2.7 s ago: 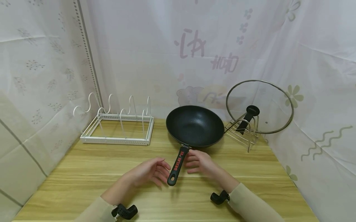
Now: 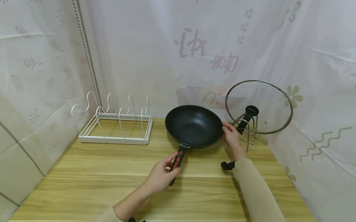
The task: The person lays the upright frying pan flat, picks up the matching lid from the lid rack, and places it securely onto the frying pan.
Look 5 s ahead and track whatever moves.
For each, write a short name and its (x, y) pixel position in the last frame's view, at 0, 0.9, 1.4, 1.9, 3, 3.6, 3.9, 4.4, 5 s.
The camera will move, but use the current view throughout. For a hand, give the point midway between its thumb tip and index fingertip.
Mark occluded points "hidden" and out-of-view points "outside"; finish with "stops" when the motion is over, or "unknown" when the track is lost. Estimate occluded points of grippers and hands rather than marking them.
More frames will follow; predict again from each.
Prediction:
left hand: (175, 161) (172, 160) (169, 158) (164, 157) (156, 153) (154, 152) (153, 151) (152, 150) (149, 148)
right hand: (219, 125) (220, 126) (220, 127) (219, 128) (217, 131) stops

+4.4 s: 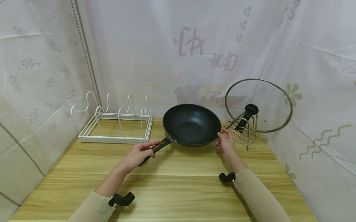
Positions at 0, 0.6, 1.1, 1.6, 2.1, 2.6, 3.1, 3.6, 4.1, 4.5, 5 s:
left hand: (152, 149) (149, 147) (147, 146) (146, 145) (144, 144) stops
right hand: (216, 131) (215, 132) (215, 133) (214, 133) (214, 134) (214, 135) (213, 135) (219, 131) (231, 122) (246, 117) (257, 118)

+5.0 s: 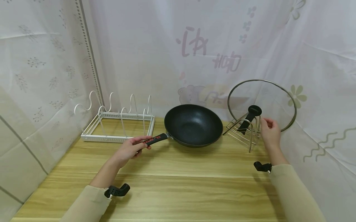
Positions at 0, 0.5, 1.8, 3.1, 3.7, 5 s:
glass lid with black handle: (262, 107) (262, 107) (262, 107) (262, 107) (264, 106) (282, 93)
right hand: (260, 119) (258, 122) (247, 117) (242, 114) (244, 113) (257, 102)

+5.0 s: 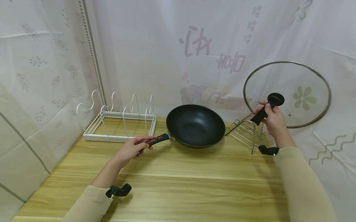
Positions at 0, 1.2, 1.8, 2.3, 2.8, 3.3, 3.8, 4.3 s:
glass lid with black handle: (287, 94) (276, 92) (261, 96) (255, 98) (247, 100) (239, 103) (233, 106) (228, 109)
right hand: (260, 103) (262, 96) (253, 96) (248, 98) (242, 100) (233, 103) (227, 106) (223, 109)

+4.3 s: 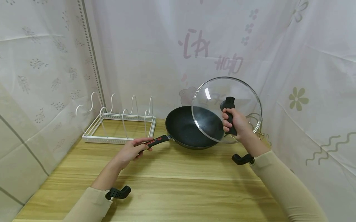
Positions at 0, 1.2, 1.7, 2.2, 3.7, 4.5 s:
glass lid with black handle: (227, 110) (217, 116) (213, 118) (211, 120) (202, 123) (197, 123)
right hand: (221, 110) (213, 115) (210, 115) (207, 116) (198, 115) (192, 113)

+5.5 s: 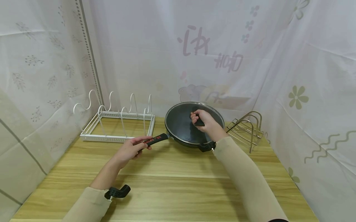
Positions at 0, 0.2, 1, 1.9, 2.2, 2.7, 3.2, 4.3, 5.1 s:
left hand: (144, 142) (144, 142) (144, 142) (144, 142) (144, 142) (143, 141) (146, 138) (167, 146) (169, 148)
right hand: (189, 113) (189, 113) (188, 114) (188, 115) (189, 114) (192, 118) (199, 126) (205, 146) (208, 147)

